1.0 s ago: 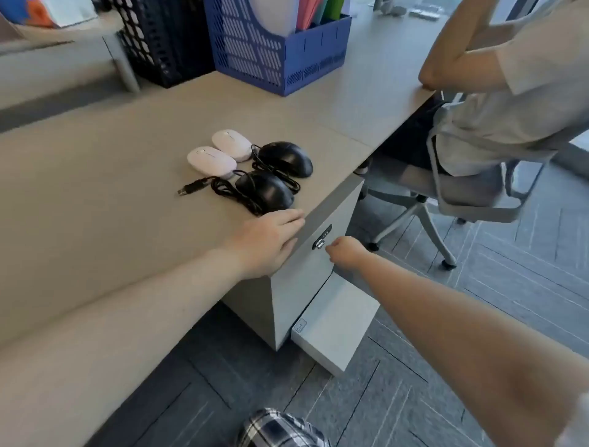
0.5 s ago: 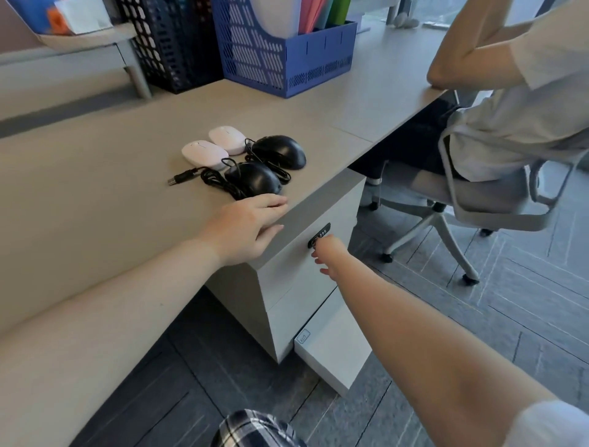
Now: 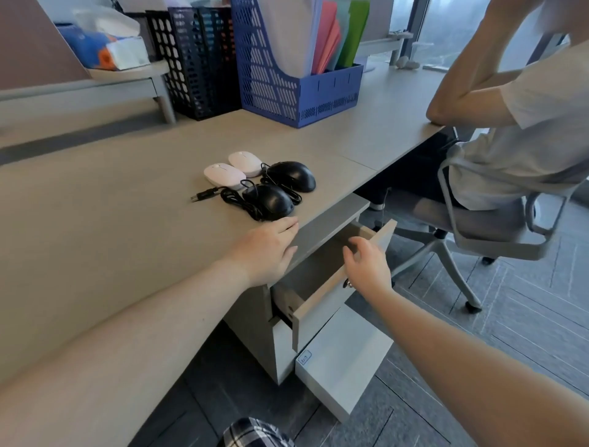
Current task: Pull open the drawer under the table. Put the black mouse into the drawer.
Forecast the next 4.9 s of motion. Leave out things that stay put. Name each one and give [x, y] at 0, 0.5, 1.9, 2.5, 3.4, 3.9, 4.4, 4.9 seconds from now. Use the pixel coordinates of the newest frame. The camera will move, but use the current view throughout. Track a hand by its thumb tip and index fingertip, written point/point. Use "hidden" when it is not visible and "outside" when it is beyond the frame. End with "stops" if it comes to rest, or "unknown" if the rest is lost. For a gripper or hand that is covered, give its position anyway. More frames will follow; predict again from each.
light wooden drawer: [333, 281] [350, 295] [370, 327] stops
black wired mouse: [268, 201] [268, 201] [270, 197] [375, 250] [323, 288] stops
black wired mouse: [291, 177] [291, 177] [292, 176] [395, 239] [338, 267] [335, 261] [343, 266] [343, 266]
left hand: [295, 243]/[299, 218] [293, 253]/[291, 237] [267, 205]/[276, 185] [368, 259]/[377, 234] [330, 299]/[330, 277] [345, 298]/[326, 272] [344, 225]/[337, 228] [248, 179]/[214, 156]
right hand: [347, 246]/[348, 243] [365, 272]/[377, 285] [284, 188]/[292, 164] [381, 253]/[387, 229] [337, 279]/[338, 257] [334, 271]/[336, 251] [349, 201]/[342, 205] [254, 171]/[263, 155]

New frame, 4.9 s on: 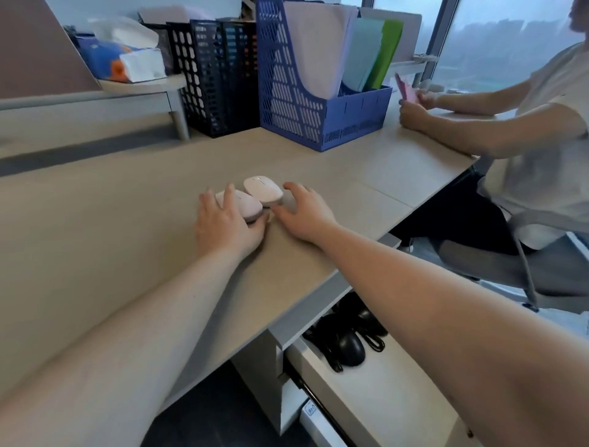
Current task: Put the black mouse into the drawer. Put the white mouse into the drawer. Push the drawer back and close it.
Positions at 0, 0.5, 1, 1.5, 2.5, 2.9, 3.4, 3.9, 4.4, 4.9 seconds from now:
light wooden drawer: [391, 387] [391, 387] [391, 387] [391, 387] [391, 387] [391, 387] [406, 389] [385, 373] [356, 336] [345, 319]
white wireless mouse: [240, 204] [256, 220] [276, 239] [385, 305] [407, 395] [411, 400] [416, 422] [416, 422] [416, 422] hidden
white wireless mouse: [263, 189] [266, 186] [297, 216] [407, 289] [419, 372] [421, 373] [420, 378] [420, 378] [420, 378] hidden
left hand: [265, 212]/[228, 184] [271, 209]/[229, 185] [307, 251]/[256, 216] [406, 320]/[351, 252] [430, 422]/[382, 367] [423, 424]/[384, 358] [402, 356]/[389, 336] [364, 261]/[353, 221] [328, 239]/[316, 216] [327, 236]/[315, 210]
right hand: [273, 204]/[284, 184] [253, 191]/[270, 170] [287, 226]/[304, 202] [387, 303]/[394, 264] [410, 396]/[389, 338] [408, 383]/[393, 336] [494, 341]/[485, 325] [503, 343]/[497, 326] [424, 305]/[413, 308] [391, 301]/[390, 273]

